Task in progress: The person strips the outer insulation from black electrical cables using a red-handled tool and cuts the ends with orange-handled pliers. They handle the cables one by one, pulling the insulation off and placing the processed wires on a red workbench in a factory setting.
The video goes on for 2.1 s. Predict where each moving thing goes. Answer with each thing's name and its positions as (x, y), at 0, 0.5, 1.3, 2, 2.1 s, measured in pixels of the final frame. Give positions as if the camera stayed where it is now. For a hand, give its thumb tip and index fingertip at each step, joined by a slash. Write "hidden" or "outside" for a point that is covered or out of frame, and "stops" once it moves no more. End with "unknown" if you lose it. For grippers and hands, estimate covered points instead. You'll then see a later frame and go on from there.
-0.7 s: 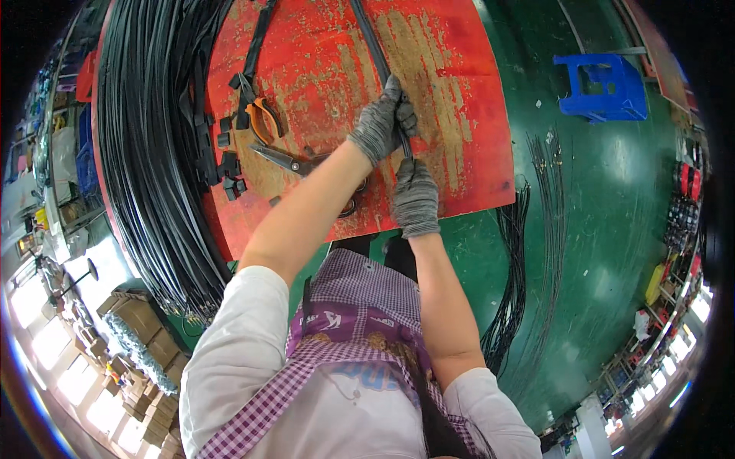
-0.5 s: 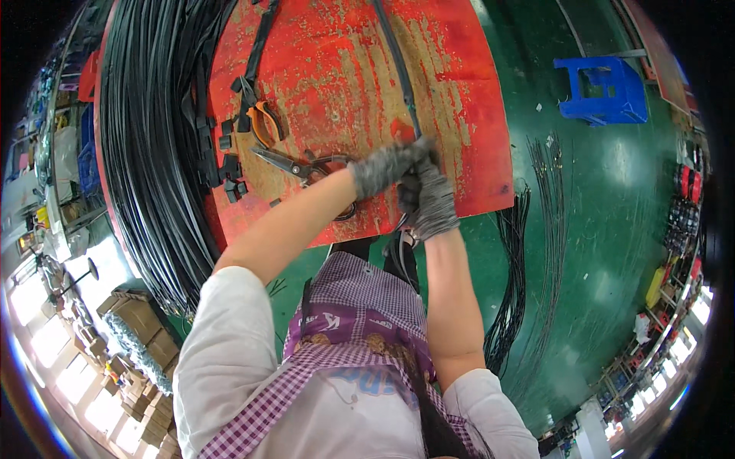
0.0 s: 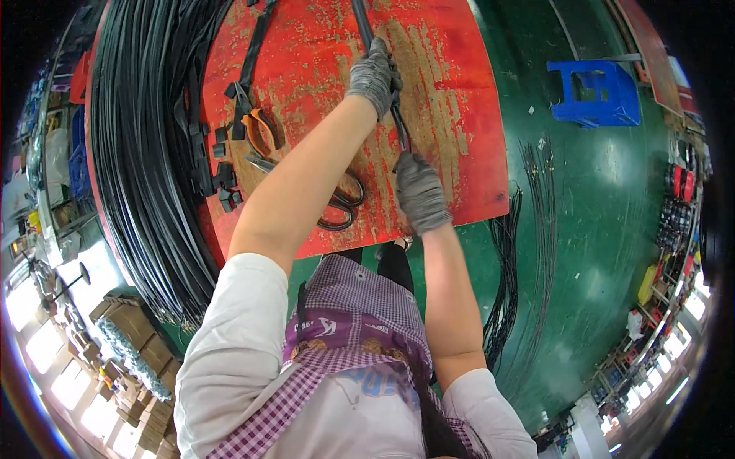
black sheathed cable: (400, 124) (410, 113) (420, 131) (418, 119) (417, 118)
left hand: (380, 40)/(390, 55) (428, 124)/(428, 134) (407, 82)/(414, 92) (406, 103)/(402, 89) (406, 102)/(401, 89)
right hand: (404, 161)/(401, 163) (418, 141)/(406, 153) (429, 145)/(423, 161) (422, 141)/(416, 161) (422, 142)/(415, 161)

